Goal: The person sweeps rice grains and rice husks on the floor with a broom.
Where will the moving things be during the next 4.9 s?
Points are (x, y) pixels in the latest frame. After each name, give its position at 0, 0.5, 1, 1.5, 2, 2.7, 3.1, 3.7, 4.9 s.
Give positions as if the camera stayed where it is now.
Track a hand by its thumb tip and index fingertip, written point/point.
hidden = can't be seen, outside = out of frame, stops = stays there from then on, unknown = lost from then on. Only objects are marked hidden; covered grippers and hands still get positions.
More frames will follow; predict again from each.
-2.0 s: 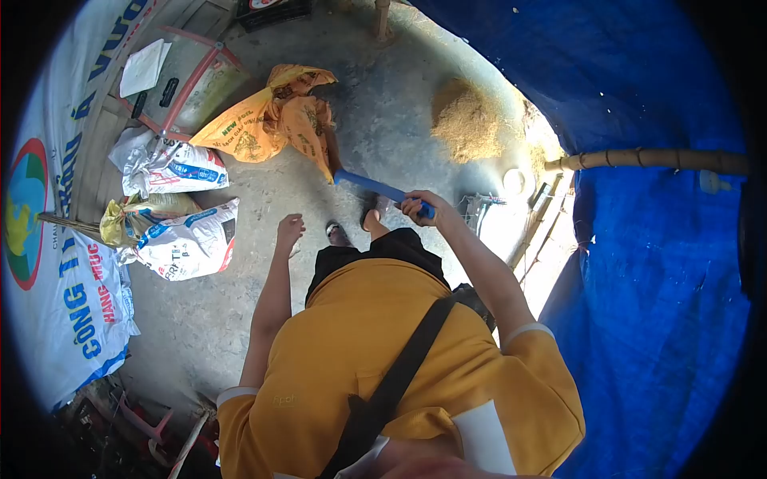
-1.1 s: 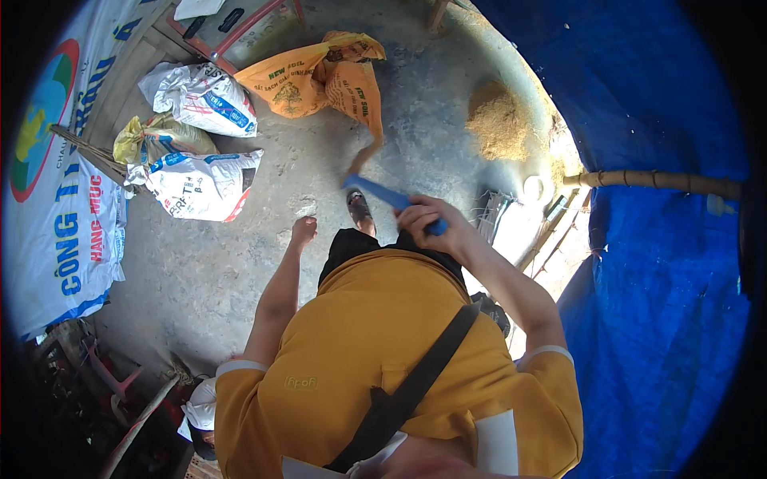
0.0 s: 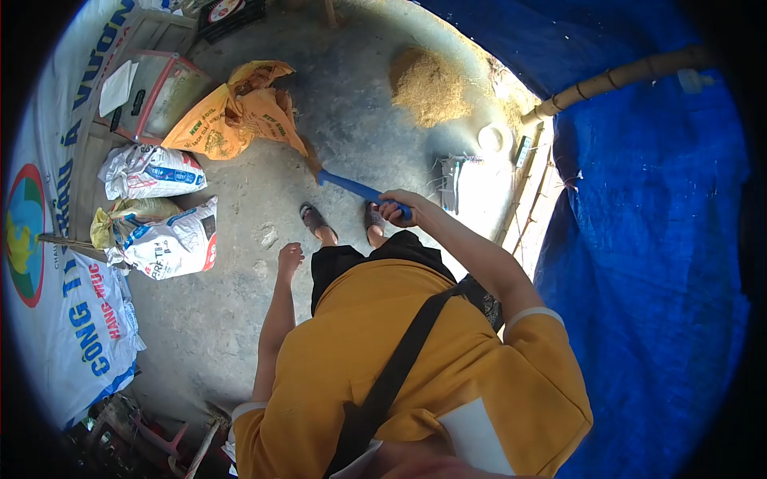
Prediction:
straw broom with blue handle: (337, 181) (422, 134) (397, 190) (348, 160) (189, 304) (181, 232) (156, 241) (145, 229) (169, 235)
left hand: (299, 249)/(300, 244) (310, 243)/(312, 239) (302, 226)/(303, 224) (286, 289)/(288, 288) (248, 322)/(249, 319) (226, 312)/(230, 310) (145, 266)/(144, 264) (124, 249)/(120, 247) (123, 281)/(131, 277)
right hand: (383, 195)/(383, 204) (437, 193)/(439, 197) (469, 188)/(462, 200) (348, 176)/(352, 179) (198, 292)/(200, 295) (188, 204)/(188, 215) (153, 220)/(156, 232) (150, 231)/(150, 239) (176, 247)/(175, 254)

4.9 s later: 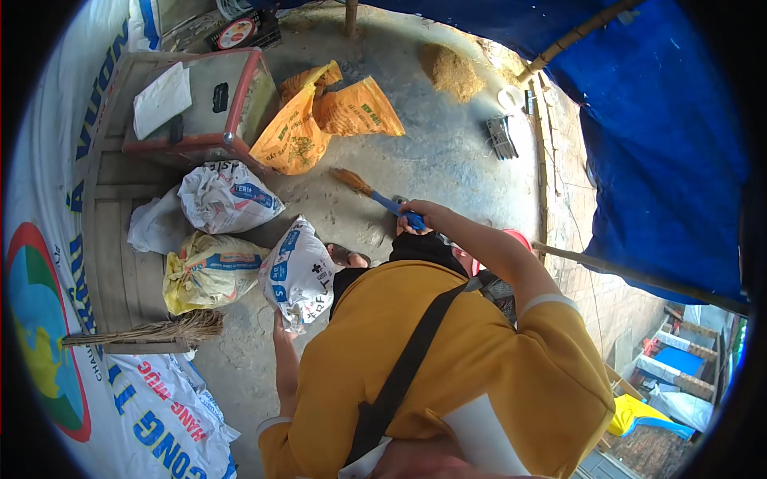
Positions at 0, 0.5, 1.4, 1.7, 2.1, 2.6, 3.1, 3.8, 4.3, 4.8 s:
straw broom with blue handle: (382, 200) (443, 178) (525, 172) (512, 159) (507, 131) (516, 98) (518, 87) (497, 47) outside outside
white sack with black PERFECT lettering: (297, 273) (316, 255) (376, 133) (379, 126) (375, 129) (393, 108) (405, 66) (383, 15) (381, 17) (376, 20)
left hand: (287, 311)/(293, 303) (318, 256)/(327, 253) (375, 102)/(385, 106) (382, 80)/(392, 87) (372, 99)/(384, 103) (409, 53)/(417, 59) (419, 8)/(425, 14) outside outside (404, 46)/(406, 51)
right hand: (397, 210)/(402, 217) (473, 181)/(473, 188) (536, 175)/(532, 179) (533, 163)/(529, 166) (528, 120)/(525, 121) (534, 90)/(522, 95) (534, 79)/(521, 84) (516, 49)/(516, 47) outside outside

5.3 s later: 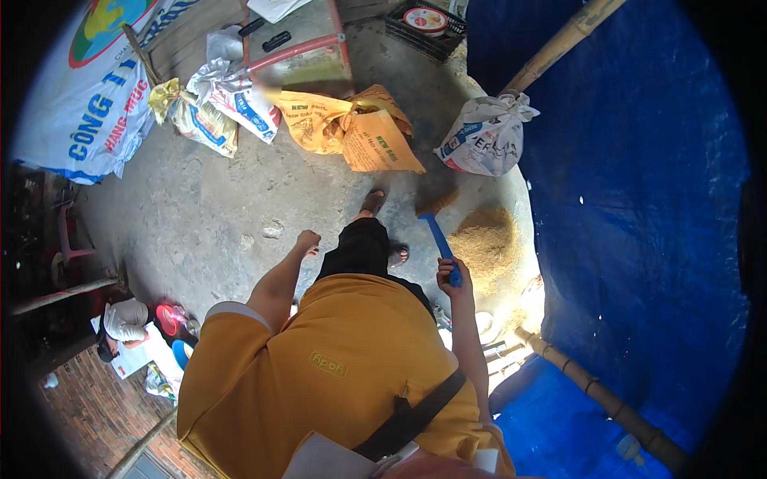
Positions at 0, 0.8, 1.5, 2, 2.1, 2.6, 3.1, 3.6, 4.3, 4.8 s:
straw broom with blue handle: (436, 232) (359, 209) (364, 196) (329, 168) (326, 170) (290, 199) (266, 206) (282, 185) (287, 183) (275, 203)
orange printed soil bag: (312, 121) (312, 121) (312, 121) (316, 121) (315, 119) (316, 119) (323, 127) (322, 127) (323, 140) (317, 136)
left hand: (319, 236)/(319, 242) (250, 196)/(253, 200) (289, 123)/(291, 126) (295, 97)/(292, 101) (296, 98)/(294, 102) (269, 125)/(267, 129) (280, 103)/(283, 100) (288, 94)/(295, 79) (287, 119)/(287, 113) (279, 117)/(280, 115)
right hand: (454, 257)/(444, 257) (376, 229)/(372, 233) (370, 225)/(365, 228) (325, 192)/(319, 192) (319, 192)/(314, 192) (274, 222)/(265, 222) (251, 225)/(245, 221) (258, 209)/(254, 203) (252, 202)/(247, 197) (241, 214)/(239, 210)

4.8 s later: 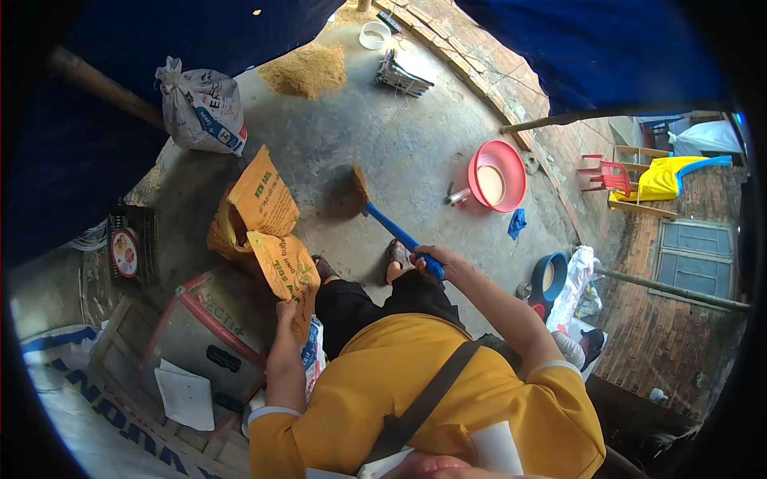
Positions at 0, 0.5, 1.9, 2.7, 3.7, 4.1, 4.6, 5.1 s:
straw broom with blue handle: (383, 220) (484, 202) (524, 152) (521, 148) (471, 143) (428, 161) (417, 169) (365, 156)
orange printed soil bag: (288, 271) (290, 275) (385, 140) (447, 111) stops
left hand: (294, 300)/(291, 304) (310, 296)/(308, 303) (428, 121)/(420, 123) (477, 75)/(471, 76) (325, 215)/(325, 217) (345, 259)/(345, 261) (323, 259)/(323, 261) (248, 199)/(243, 199)
right hand: (416, 248)/(414, 255) (494, 202)/(489, 203) (538, 153)/(540, 150) (534, 148)/(537, 143) (488, 130)/(491, 130) (459, 157)/(461, 162) (453, 161)/(456, 166) (421, 158)/(412, 170)

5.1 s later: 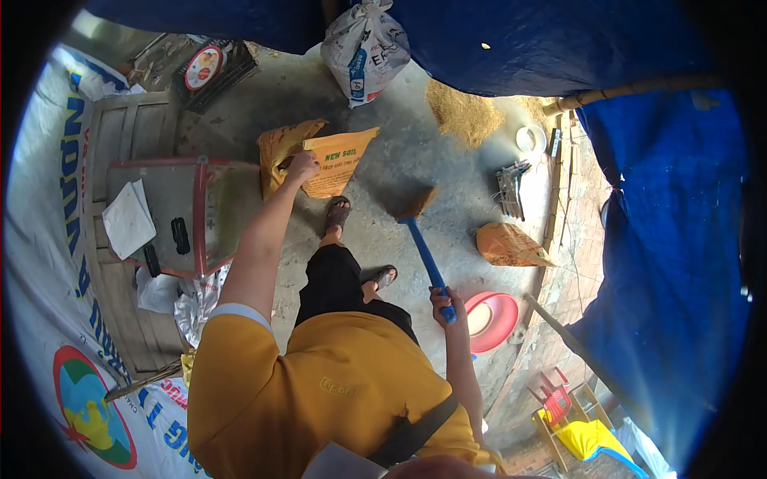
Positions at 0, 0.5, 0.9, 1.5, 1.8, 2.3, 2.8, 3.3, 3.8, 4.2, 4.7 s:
straw broom with blue handle: (419, 241) (414, 216) (417, 220) (440, 244) (455, 260) (498, 321) (504, 343) (505, 328) (495, 283) (401, 215) (378, 216)
orange printed soil bag: (336, 162) (336, 159) (337, 182) (350, 184) (370, 196) (429, 190) (515, 205) (501, 217) stops
left hand: (317, 165)/(314, 160) (320, 152)/(319, 133) (320, 198)/(309, 198) (322, 189)/(307, 187) (352, 196)/(337, 190) (463, 215)/(451, 205) (552, 250)/(546, 238) (462, 234)/(459, 229) (350, 220)/(347, 222) (293, 211)/(293, 213) (243, 244)/(248, 247)
right hand: (449, 287)/(434, 287) (445, 285)/(428, 281) (430, 285)/(417, 282) (440, 279)/(428, 283) (449, 293)/(441, 294) (492, 358)/(484, 359) (495, 365)/(489, 365) (504, 335)/(497, 334) (503, 290)/(498, 289) (435, 239)/(430, 244) (411, 226)/(400, 229)

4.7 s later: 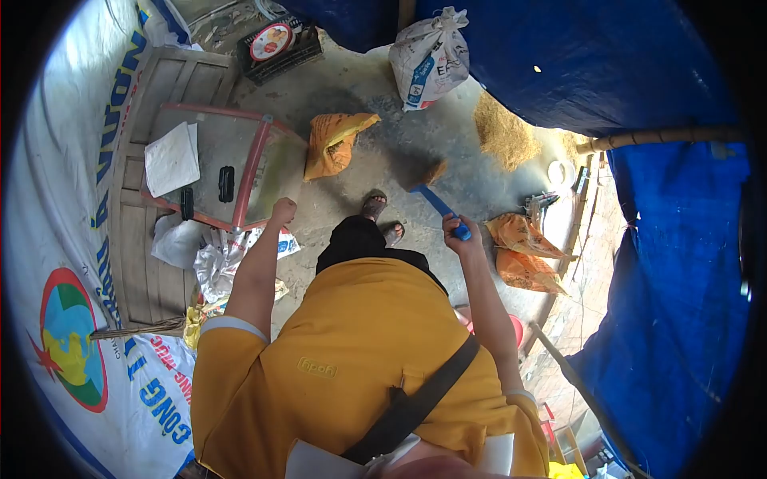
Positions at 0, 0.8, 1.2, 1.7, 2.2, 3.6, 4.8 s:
straw broom with blue handle: (433, 199) (435, 171) (442, 151) (439, 148) (432, 140) (421, 131) (434, 146)
left hand: (292, 205)/(295, 209) (369, 125)/(370, 120) (372, 121)/(375, 118) (354, 121)/(352, 119) (353, 106)/(336, 110) (341, 115)/(329, 116) (338, 123)/(325, 129)
right hand: (460, 214)/(450, 214) (452, 208)/(442, 209) (455, 188)/(447, 189) (451, 186)/(442, 187) (445, 177)/(437, 179) (443, 170)/(432, 170) (438, 182)/(430, 186)

